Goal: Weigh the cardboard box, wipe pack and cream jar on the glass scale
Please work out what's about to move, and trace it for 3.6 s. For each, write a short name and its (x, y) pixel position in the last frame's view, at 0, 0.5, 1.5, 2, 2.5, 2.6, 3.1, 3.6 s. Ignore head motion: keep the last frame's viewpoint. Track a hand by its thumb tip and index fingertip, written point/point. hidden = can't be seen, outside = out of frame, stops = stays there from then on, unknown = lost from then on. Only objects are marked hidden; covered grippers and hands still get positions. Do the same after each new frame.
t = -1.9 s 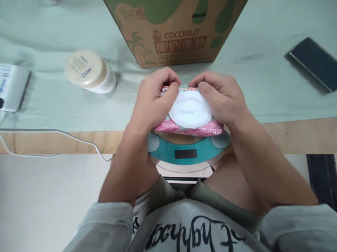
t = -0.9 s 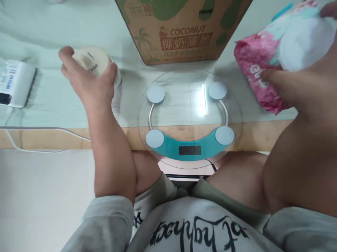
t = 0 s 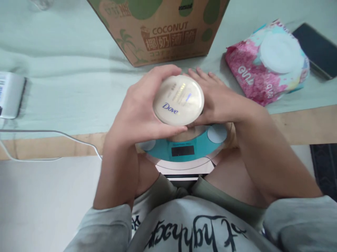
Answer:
pink wet wipe pack: (267, 62) (267, 62) (267, 62) (274, 57) (171, 111) (172, 114) (176, 104) (175, 104)
Dove cream jar: (179, 100) (78, 85) stops
left hand: (189, 135)/(191, 76) (166, 141)/(161, 48) unknown
right hand: (185, 126)/(179, 75) (186, 127)/(177, 79) (195, 92)/(193, 64) (251, 64)/(300, 15) (165, 123)/(155, 71) (179, 102)/(173, 70) (184, 86)/(175, 86) (185, 89)/(177, 83)

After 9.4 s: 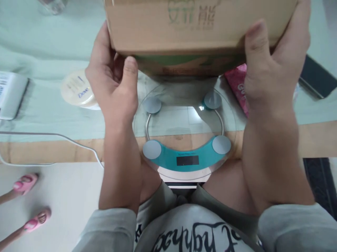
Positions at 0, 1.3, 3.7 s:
pink wet wipe pack: (241, 84) hidden (282, 92)
Dove cream jar: (79, 90) (79, 90) (148, 94)
coconut-print cardboard box: (197, 31) (189, 51) (189, 51)
left hand: (136, 80)/(117, 19) (127, 102)/(115, 39) (179, 136)/(142, 60)

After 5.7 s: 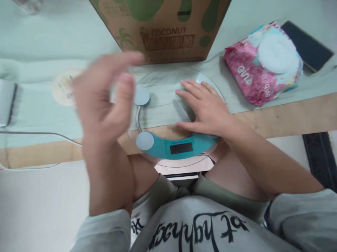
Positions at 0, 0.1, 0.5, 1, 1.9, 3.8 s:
pink wet wipe pack: (264, 64) (264, 64) (261, 63) (227, 63) (184, 103) (274, 61)
coconut-print cardboard box: (164, 29) (164, 29) (164, 29) (164, 29) (164, 29) (170, 49)
left hand: (153, 94)/(154, 86) (167, 103)/(168, 92) (176, 108)/(184, 96) (116, 72)/(132, 63) (180, 88)/(186, 75) (88, 29)/(97, 20)
right hand: (175, 126)/(174, 94) (177, 121)/(176, 92) (241, 69)/(289, 35) (221, 109)/(260, 26) (185, 98)/(178, 77) unknown

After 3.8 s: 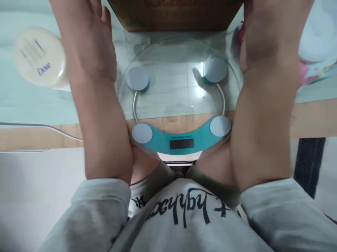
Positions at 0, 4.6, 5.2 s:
coconut-print cardboard box: (176, 13) (202, 43) hidden

